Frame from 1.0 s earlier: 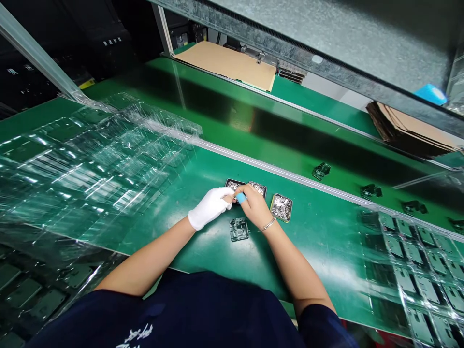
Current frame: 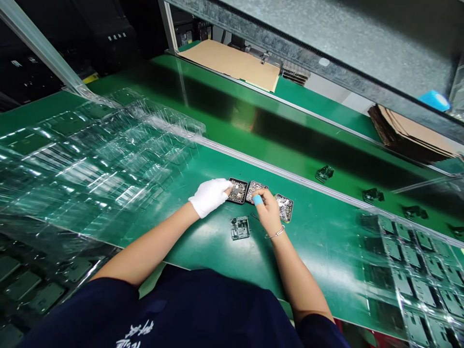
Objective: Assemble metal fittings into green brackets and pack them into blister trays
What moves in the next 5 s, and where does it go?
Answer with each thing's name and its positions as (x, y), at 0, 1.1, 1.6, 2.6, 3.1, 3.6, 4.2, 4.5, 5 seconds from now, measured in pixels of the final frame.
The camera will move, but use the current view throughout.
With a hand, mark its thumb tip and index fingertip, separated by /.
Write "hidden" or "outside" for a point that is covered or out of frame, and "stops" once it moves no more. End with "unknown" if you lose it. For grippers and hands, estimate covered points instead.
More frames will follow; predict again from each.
left hand: (232, 190)/(231, 196) (242, 254)/(230, 253) (241, 239)/(243, 218) (241, 241)/(244, 224) (240, 229)/(243, 223) (239, 232)/(239, 215) (231, 222)/(231, 207) (230, 222)/(232, 210) (234, 220)/(237, 215)
right hand: (255, 197)/(252, 197) (241, 254)/(242, 256) (257, 225)/(257, 228) (249, 230)/(246, 232) (246, 232)/(243, 233) (262, 202)/(256, 201) (260, 196)/(255, 195) (259, 196)/(253, 196) (252, 205)/(251, 207)

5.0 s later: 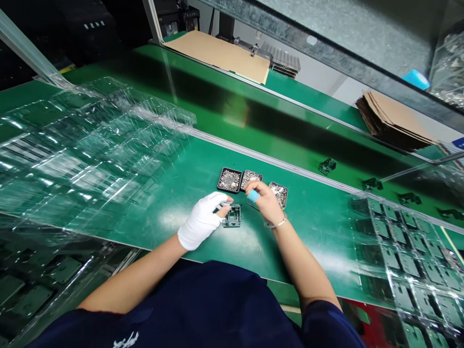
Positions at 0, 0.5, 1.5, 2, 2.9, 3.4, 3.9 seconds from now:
green bracket: (232, 217) (232, 217) (233, 221) (230, 221) (228, 225) (227, 224) (224, 226)
left hand: (229, 206)/(232, 202) (235, 221)/(234, 223) (231, 223)/(236, 211) (230, 225)/(235, 210) (229, 228)/(233, 216) (226, 229)/(231, 219) (225, 221)/(226, 218)
right hand: (247, 191)/(246, 193) (241, 222)/(241, 225) (242, 218)/(237, 218) (241, 220)/(236, 220) (243, 227)/(232, 222) (241, 227)/(231, 224) (236, 223)/(230, 219)

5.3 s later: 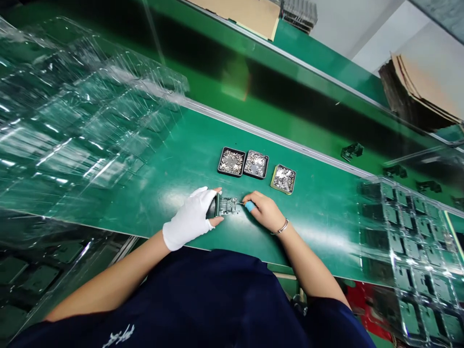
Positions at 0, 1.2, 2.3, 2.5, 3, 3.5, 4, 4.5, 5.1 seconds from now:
green bracket: (223, 206) (226, 206) (241, 205) (245, 208) (248, 214) (248, 214) (248, 214) (248, 214) (244, 210)
black hex key: (241, 203) (239, 204) (273, 196) stops
left hand: (222, 215)/(221, 191) (222, 217)/(222, 193) (236, 213)/(240, 192) (236, 216)/(243, 194) (239, 202)/(243, 188) (259, 202)/(254, 210) (251, 204)/(246, 204) (241, 197)/(243, 188) (242, 202)/(247, 197)
right hand: (250, 202)/(243, 204) (248, 215)/(239, 213) (253, 211)/(248, 208) (284, 184)/(279, 182) (291, 178)/(284, 176) (258, 201)/(250, 205) (248, 210)/(234, 196) (258, 197)/(255, 198) (250, 202)/(247, 203)

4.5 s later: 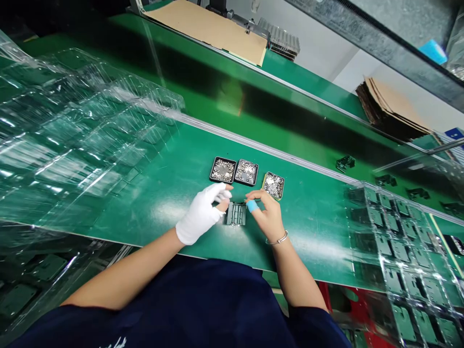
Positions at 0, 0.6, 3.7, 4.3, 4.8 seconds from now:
green bracket: (236, 215) (234, 215) (310, 151) stops
green bracket: hidden hidden (14, 135) (229, 222) (228, 213)
left hand: (230, 202)/(233, 194) (232, 208)/(238, 203) (40, 153)/(53, 151) (215, 204)/(215, 205) (218, 169)/(219, 171)
right hand: (247, 202)/(244, 203) (240, 207)/(237, 208) (265, 197)/(262, 191) (232, 226)/(224, 211) (241, 210)/(231, 205)

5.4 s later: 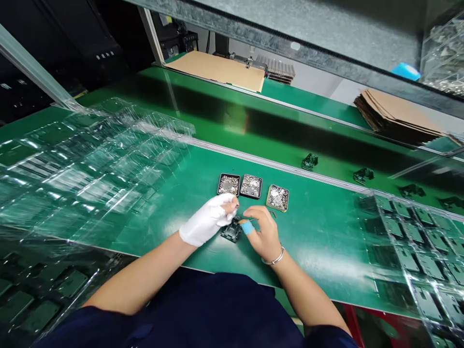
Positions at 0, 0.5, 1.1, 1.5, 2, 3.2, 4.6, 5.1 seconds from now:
left hand: (236, 203)/(234, 208) (225, 213)/(225, 201) (235, 233)/(236, 216) (238, 236)/(238, 218) (234, 229)/(240, 214) (225, 224)/(225, 204) (231, 229)/(234, 211) (233, 233)/(237, 215)
right hand: (246, 220)/(241, 216) (255, 214)/(255, 217) (241, 226)/(240, 228) (243, 225)/(241, 227) (243, 222)/(241, 224) (253, 187)/(246, 188) (241, 221)/(239, 225) (244, 224)/(240, 224)

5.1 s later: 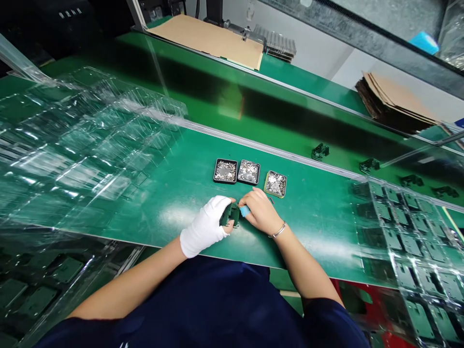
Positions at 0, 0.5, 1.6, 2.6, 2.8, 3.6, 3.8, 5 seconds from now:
black hex key: (270, 199) (270, 199) hidden (238, 212) (237, 210) (237, 213) (238, 214) (270, 201)
left hand: (231, 218)/(235, 201) (230, 219)/(233, 202) (226, 212)/(224, 189) (226, 227)/(222, 206) (227, 227)/(221, 206) (226, 227)/(222, 205) (226, 226)/(221, 205) (231, 215)/(233, 191)
right hand: (242, 209)/(238, 210) (242, 209)/(235, 206) (246, 201)/(243, 202) (247, 220)/(238, 218) (245, 220)/(238, 219) (247, 225)/(238, 224) (246, 227)/(239, 226) (242, 215)/(238, 211)

